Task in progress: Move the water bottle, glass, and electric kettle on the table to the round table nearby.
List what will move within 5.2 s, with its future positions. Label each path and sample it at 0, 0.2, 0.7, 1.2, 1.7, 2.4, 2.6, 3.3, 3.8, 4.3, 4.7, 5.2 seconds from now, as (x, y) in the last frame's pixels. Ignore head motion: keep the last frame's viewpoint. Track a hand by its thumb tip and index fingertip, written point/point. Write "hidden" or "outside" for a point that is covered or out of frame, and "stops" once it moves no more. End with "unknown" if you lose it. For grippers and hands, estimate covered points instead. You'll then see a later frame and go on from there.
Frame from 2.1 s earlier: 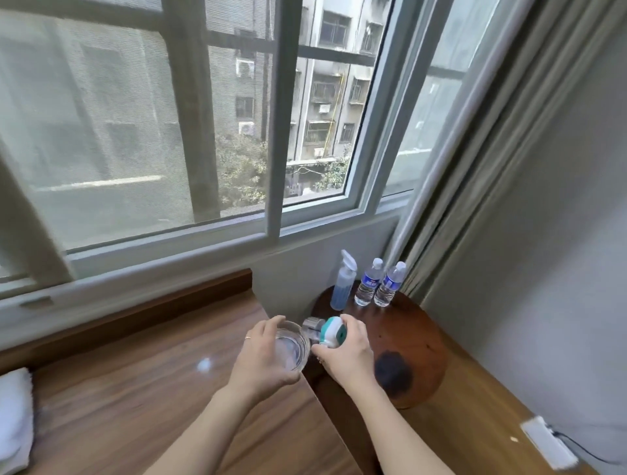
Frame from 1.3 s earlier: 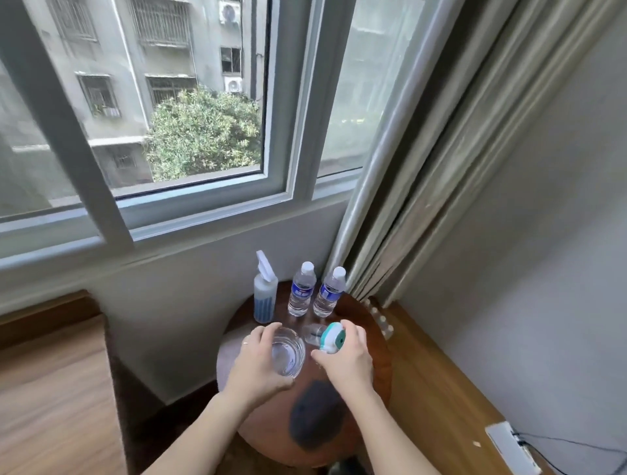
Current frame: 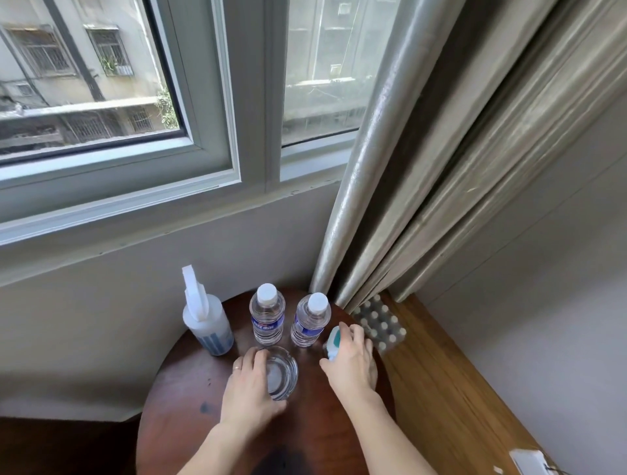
left hand: (281, 410)/(267, 366) (283, 414)/(269, 368) (281, 416)/(265, 370) (263, 400)/(249, 355) (37, 456)/(36, 413) unknown
right hand: (326, 355)/(344, 318) (319, 356)/(339, 318) (311, 364)/(337, 323) (290, 371)/(311, 343) (77, 446)/(118, 398) unknown

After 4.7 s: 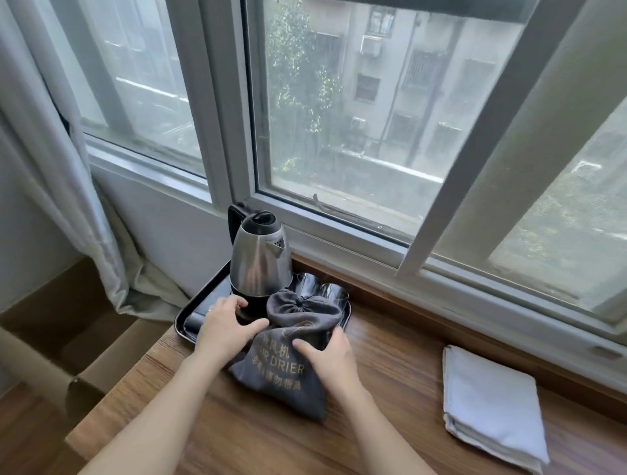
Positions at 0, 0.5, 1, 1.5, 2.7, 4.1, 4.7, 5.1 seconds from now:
black tray with steel kettle, cups and gray hair dryer bag: (263, 323) (263, 322) (264, 318) (264, 325) outside outside outside outside
left hand: (268, 322)/(248, 307) (242, 299)/(214, 268) (245, 305)/(230, 266) (245, 308)/(228, 269) outside/(475, 415) outside outside outside
right hand: (293, 340)/(321, 329) (283, 325)/(330, 325) (281, 323)/(327, 338) (285, 332)/(331, 347) outside outside outside outside

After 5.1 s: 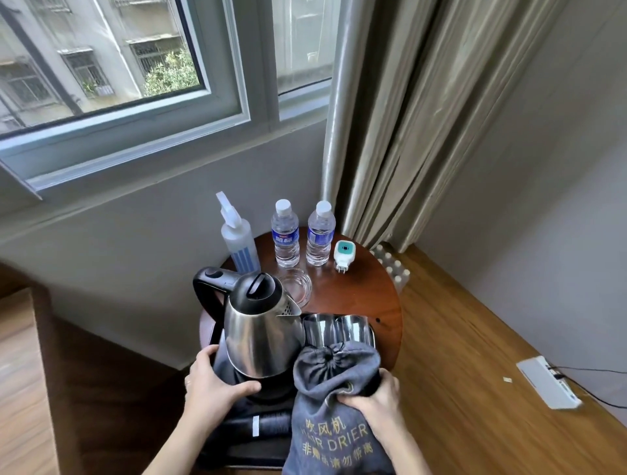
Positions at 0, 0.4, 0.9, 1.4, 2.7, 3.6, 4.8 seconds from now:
black tray with steel kettle, cups and gray hair dryer bag: (284, 390) (288, 382) (292, 377) (293, 372) (288, 343) stops
white spray bottle with blue stripes: (238, 238) (238, 238) (238, 238) (238, 238) (238, 238) (238, 238) (182, 190)
left hand: (262, 390)/(217, 347) (262, 379)/(222, 341) (264, 374)/(226, 338) (266, 374)/(229, 338) (184, 389)/(150, 320) (192, 249)/(172, 220) (192, 197)/(167, 176)
right hand: (330, 403)/(366, 377) (335, 383)/(366, 365) (334, 374)/(367, 350) (337, 367)/(368, 344) (225, 378)/(285, 326) (212, 222)/(244, 207) (152, 147)/(168, 150)

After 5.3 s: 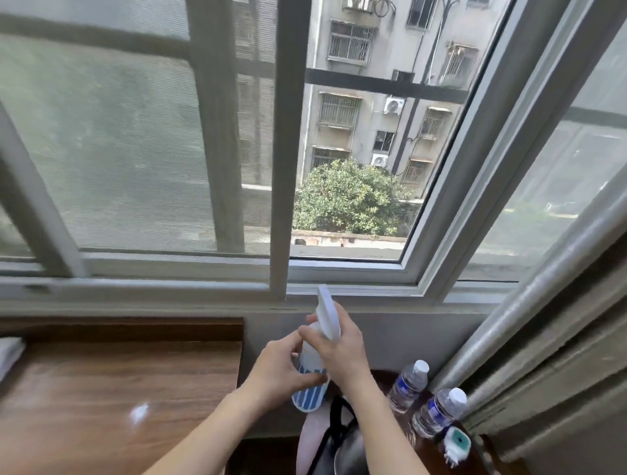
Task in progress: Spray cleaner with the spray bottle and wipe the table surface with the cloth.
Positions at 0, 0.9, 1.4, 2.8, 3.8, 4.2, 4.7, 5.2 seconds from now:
white spray bottle with blue stripes: (313, 357) outside outside outside outside outside outside outside
folded white cloth: (9, 355) (9, 355) (9, 355) outside outside outside outside outside
left hand: (327, 377)/(324, 334) outside outside outside outside outside outside outside
right hand: (300, 328)/(310, 313) outside outside outside outside outside outside outside

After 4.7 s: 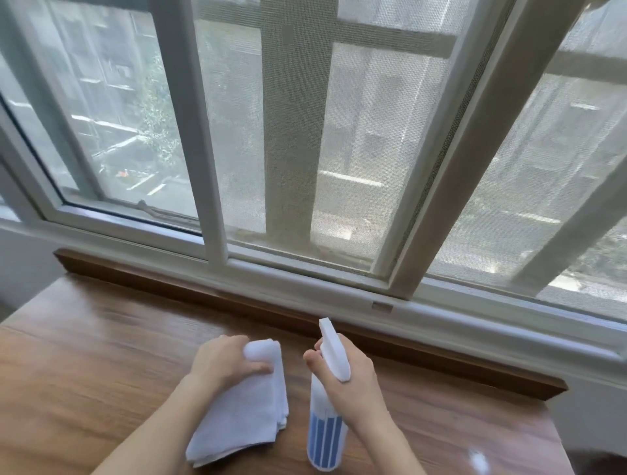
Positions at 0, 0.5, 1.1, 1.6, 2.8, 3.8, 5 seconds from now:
white spray bottle with blue stripes: (328, 402) (201, 398) (37, 417) outside outside (13, 326) (23, 322)
folded white cloth: (240, 402) (137, 377) outside outside outside (30, 314) (45, 318)
left hand: (272, 362)/(246, 354) (178, 336)/(143, 331) (43, 319)/(14, 314) outside (12, 309)/outside (66, 310)/(63, 274) (78, 318)/(77, 301)
right hand: (306, 349)/(316, 357) (173, 345)/(201, 354) (17, 362)/(52, 379) outside/(12, 357) outside (13, 284)/(33, 302) (28, 278)/(46, 300)

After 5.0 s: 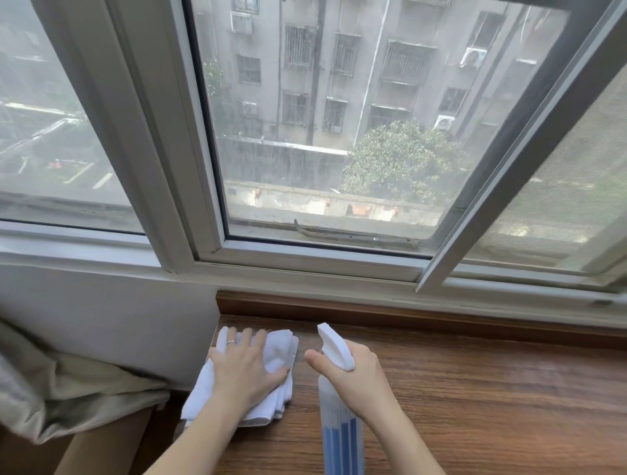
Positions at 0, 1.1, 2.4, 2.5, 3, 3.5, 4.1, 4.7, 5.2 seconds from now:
white spray bottle with blue stripes: (339, 406) (347, 429) outside outside outside outside outside outside outside
folded white cloth: (245, 378) (239, 397) (240, 383) (239, 389) (237, 410) (234, 431) (244, 402) (225, 458) (231, 448)
left hand: (287, 370)/(263, 350) (280, 383)/(250, 371) (279, 363)/(250, 350) (279, 369)/(248, 356) (274, 392)/(245, 376) (277, 412)/(244, 393) (280, 384)/(250, 363) (266, 437)/(235, 425) (273, 428)/(245, 407)
right hand: (306, 349)/(332, 371) (309, 366)/(332, 385) (301, 409)/(332, 426) (303, 409)/(332, 422) (297, 423)/(327, 431) (305, 432)/(331, 441) (297, 448)/(331, 455) outside outside

